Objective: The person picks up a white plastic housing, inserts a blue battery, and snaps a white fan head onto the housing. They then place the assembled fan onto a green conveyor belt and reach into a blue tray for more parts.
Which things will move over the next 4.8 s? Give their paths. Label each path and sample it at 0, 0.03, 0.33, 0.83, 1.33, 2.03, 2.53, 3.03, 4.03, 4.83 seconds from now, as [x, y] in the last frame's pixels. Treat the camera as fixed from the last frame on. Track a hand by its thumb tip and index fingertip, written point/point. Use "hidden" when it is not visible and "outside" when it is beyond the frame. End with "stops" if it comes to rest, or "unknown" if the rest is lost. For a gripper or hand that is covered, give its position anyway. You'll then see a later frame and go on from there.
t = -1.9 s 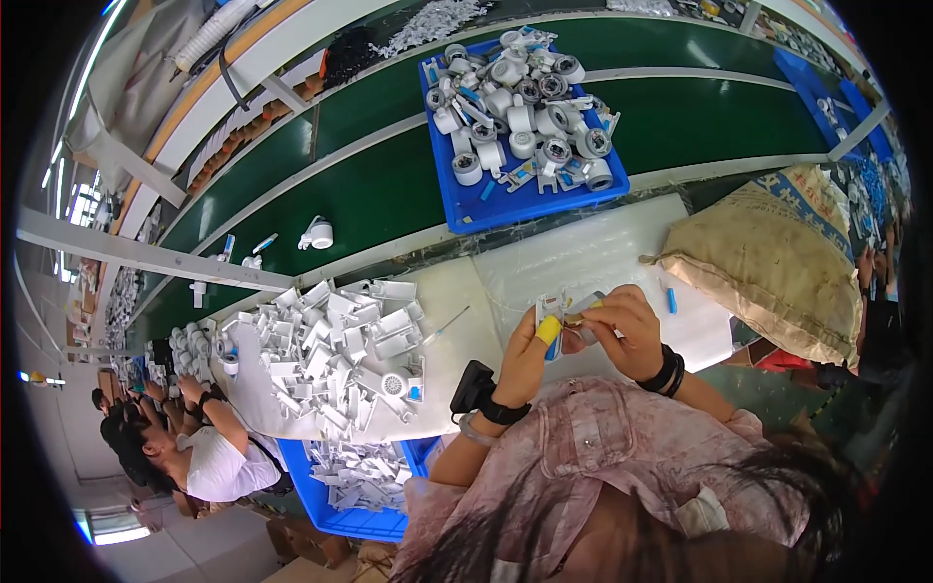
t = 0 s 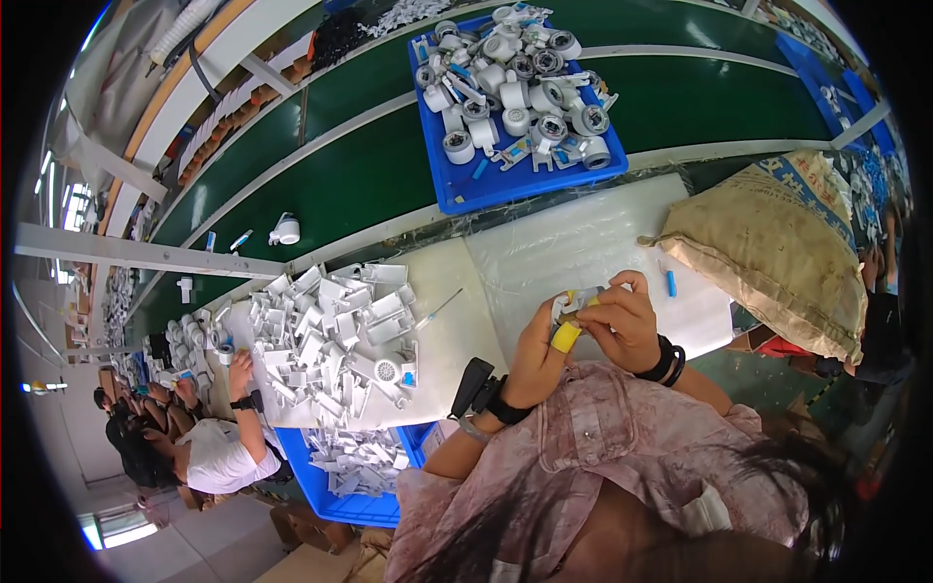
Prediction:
white handheld fan with blue battery: [573, 308] [573, 308] [567, 310] [489, 257] [369, 197] [288, 228] stops
white handheld fan with blue battery: hidden hidden hidden hidden [593, 95] [643, 163] [590, 281] [578, 303] [550, 296] [559, 309]
left hand: [569, 327]/[572, 299] [568, 327]/[571, 299] [564, 328]/[570, 302] [457, 251]/[468, 242] [358, 204]/[358, 201] [487, 253]/[492, 232] [582, 298]/[574, 262] [552, 311]/[548, 293] [543, 309]/[543, 282] [554, 336]/[551, 297]
right hand: [584, 324]/[584, 316] [584, 324]/[584, 316] [581, 328]/[581, 321] [616, 183]/[615, 179] [604, 100]/[608, 84] [655, 138]/[650, 130] [601, 272]/[585, 257] [587, 308]/[590, 297] [587, 304]/[587, 296] [577, 326]/[576, 319]

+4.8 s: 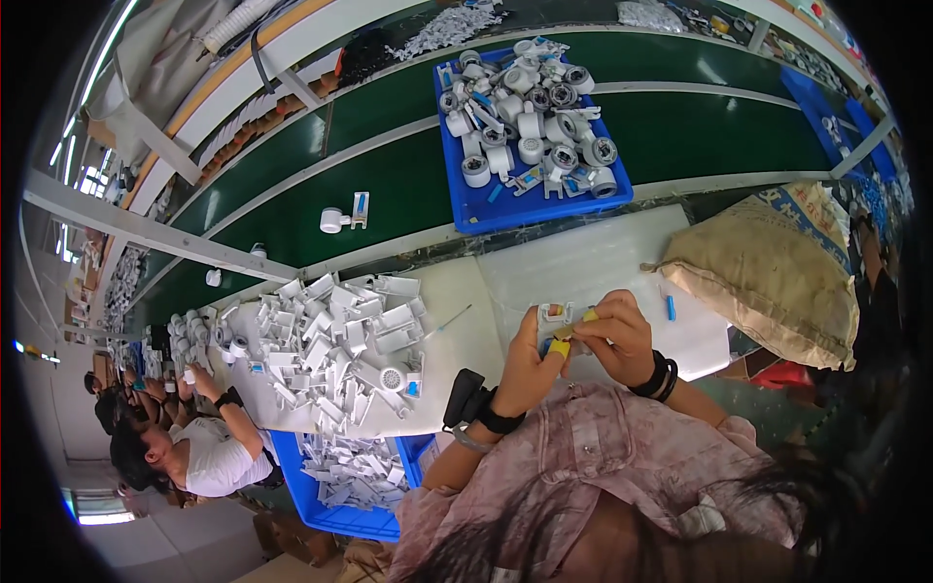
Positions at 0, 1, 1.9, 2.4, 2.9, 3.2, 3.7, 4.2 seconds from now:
white handheld fan with blue battery: [564, 321] [568, 322] [569, 325] [565, 332] [573, 329] [559, 339] [538, 343] [495, 360]
left hand: [558, 346]/[558, 309] [563, 349]/[561, 321] [563, 348]/[565, 323] [545, 333]/[560, 325] [544, 346]/[556, 333] [549, 358]/[558, 343] [532, 360]/[544, 345] [497, 349]/[489, 336]
right hand: [581, 338]/[580, 329] [577, 338]/[576, 330] [580, 338]/[578, 330] [569, 357]/[574, 312] [583, 320]/[585, 299] [531, 295]/[565, 298] [477, 307]/[529, 295] [429, 338]/[479, 329]

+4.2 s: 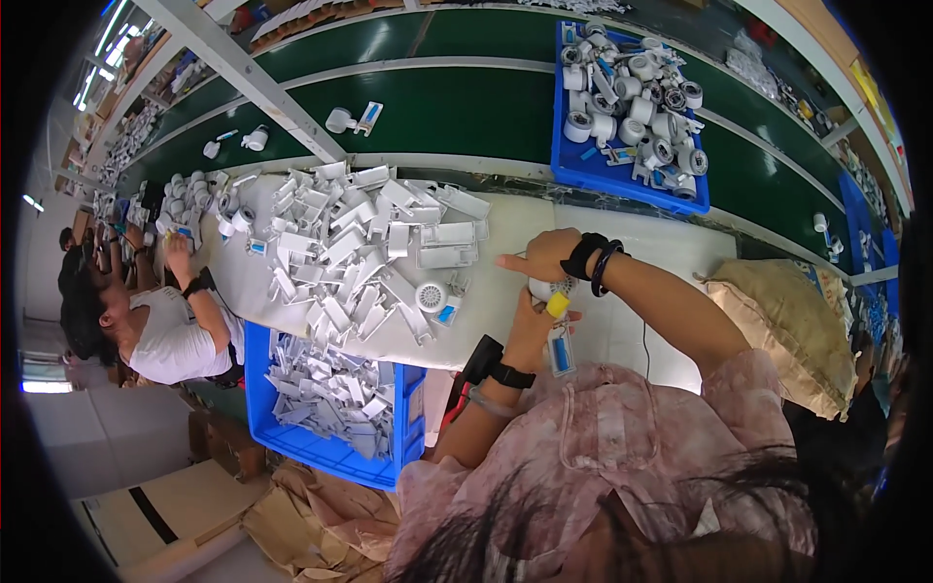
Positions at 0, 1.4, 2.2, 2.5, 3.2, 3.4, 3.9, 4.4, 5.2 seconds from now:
white handheld fan with blue battery: [554, 309] [452, 285] [439, 260] [463, 246] [477, 255] [484, 250] [490, 245] [478, 150] [409, 119]
white plastic handle cover: hidden [450, 200] [504, 213] [499, 253] [498, 267] [507, 269] [517, 269] [488, 181] [406, 134]
left hand: [564, 297]/[552, 283] [439, 267]/[443, 259] [414, 243]/[421, 237] [443, 228]/[446, 225] [478, 246]/[456, 227] [492, 260]/[462, 222] [493, 247]/[474, 215] [486, 167]/[477, 153] [481, 183]/[472, 160]
right hand: [498, 263]/[541, 274] [486, 298]/[482, 272] [493, 227]/[502, 224] [495, 270]/[510, 241] [495, 293]/[505, 247] [496, 291]/[505, 251] [516, 274]/[507, 281] [556, 273]/[547, 275] [671, 177]/[667, 175]

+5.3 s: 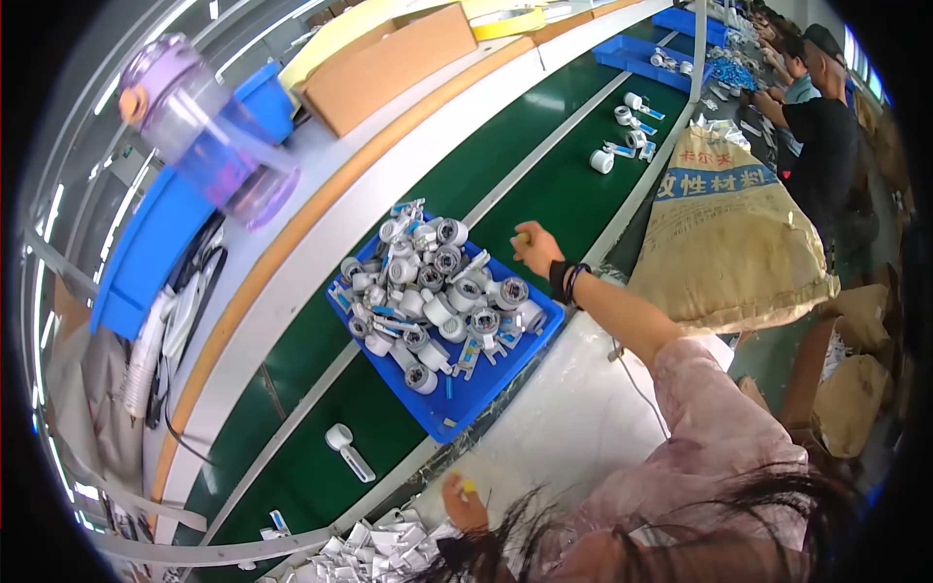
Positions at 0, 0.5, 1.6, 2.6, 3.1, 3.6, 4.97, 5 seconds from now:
white handheld fan with blue battery: [609, 156] [601, 156] [540, 259] [503, 554] [505, 551] [514, 548] stops
left hand: [468, 482]/[457, 472] [501, 458]/[498, 446] [511, 476]/[507, 462] [536, 516]/[513, 504] [530, 523]/[524, 504] [540, 527]/[538, 509] stops
right hand: [519, 242]/[523, 233] [597, 163]/[610, 166] [527, 244]/[523, 252] [548, 498]/[546, 498] [553, 506]/[545, 509] stops

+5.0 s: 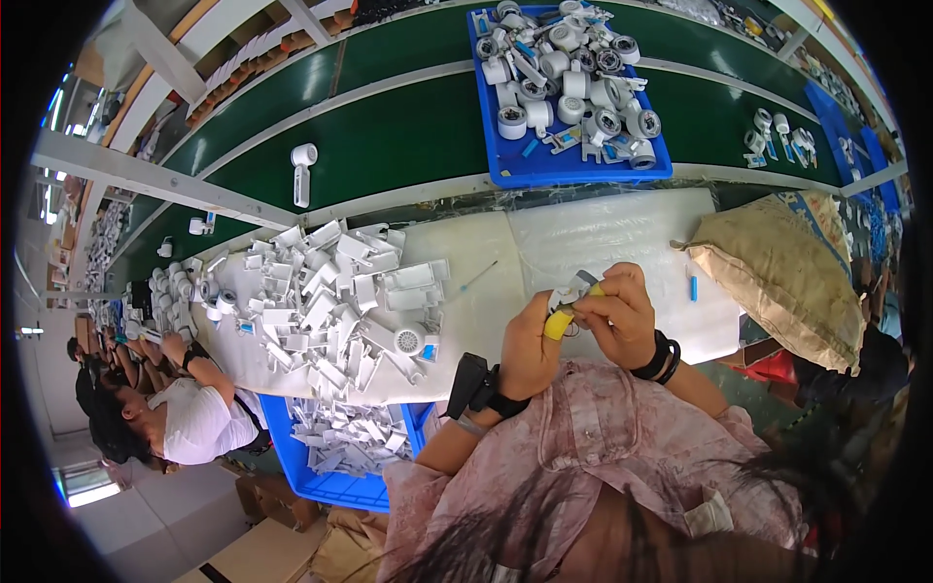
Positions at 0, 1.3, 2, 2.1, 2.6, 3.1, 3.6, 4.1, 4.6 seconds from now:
white handheld fan with blue battery: [570, 299] [563, 292] [514, 303] [502, 300] [443, 323] [349, 356] [364, 332] [377, 321] [377, 313]
white plastic handle cover: hidden hidden hidden hidden [397, 283] [405, 280] [485, 259] [482, 256] [422, 321]
left hand: [560, 311]/[568, 300] [552, 311]/[569, 298] [518, 274]/[525, 258] [504, 272]/[505, 252] [450, 297]/[452, 282] [346, 345]/[352, 327] [358, 323]/[369, 307] [374, 308]/[380, 296] [384, 299]/[384, 286]
right hand: [581, 313]/[582, 303] [551, 262]/[569, 223] [555, 247]/[540, 246] [566, 270]/[546, 264] [488, 356]/[476, 312] [439, 286]/[422, 271] [508, 252]/[503, 235] [502, 268]/[498, 248] [455, 341]/[444, 308]

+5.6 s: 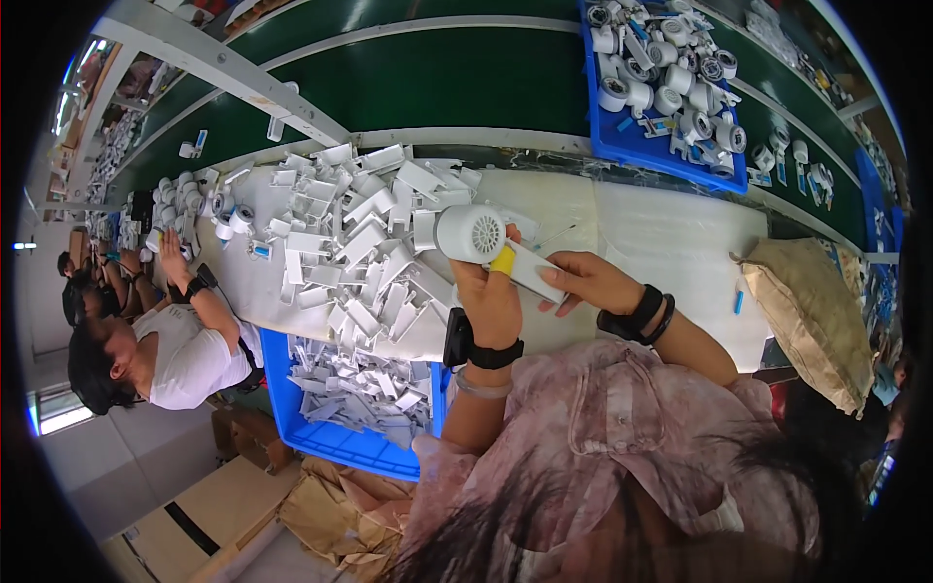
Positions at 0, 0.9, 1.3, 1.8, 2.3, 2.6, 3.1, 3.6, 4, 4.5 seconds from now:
white handheld fan with blue battery: [499, 254] [507, 235] [486, 153] [449, 89] [437, 79] stops
white handheld fan with blue battery: [762, 163] [762, 163] [762, 163] [732, 155] [745, 186] [718, 201] [634, 292] [615, 259] [629, 258] [651, 254]
white plastic handle cover: [535, 274] [541, 259] [499, 186] [462, 135] [431, 96] stops
left hand: [503, 251]/[479, 225] [505, 235]/[487, 209] [482, 153]/[465, 134] [445, 101]/[428, 79] [521, 156]/[524, 136] [639, 224]/[650, 178] [611, 285]/[633, 250] [615, 272]/[616, 234] [617, 244]/[626, 229] [627, 279]/[647, 244]
right hand: [545, 276]/[538, 265] [574, 252]/[547, 271] [651, 233]/[639, 239] [738, 165]/[739, 150] [753, 178]/[759, 181] [727, 222]/[731, 230] [651, 297]/[650, 299] [637, 294]/[639, 289] [652, 270]/[663, 260] [652, 278]/[662, 270]

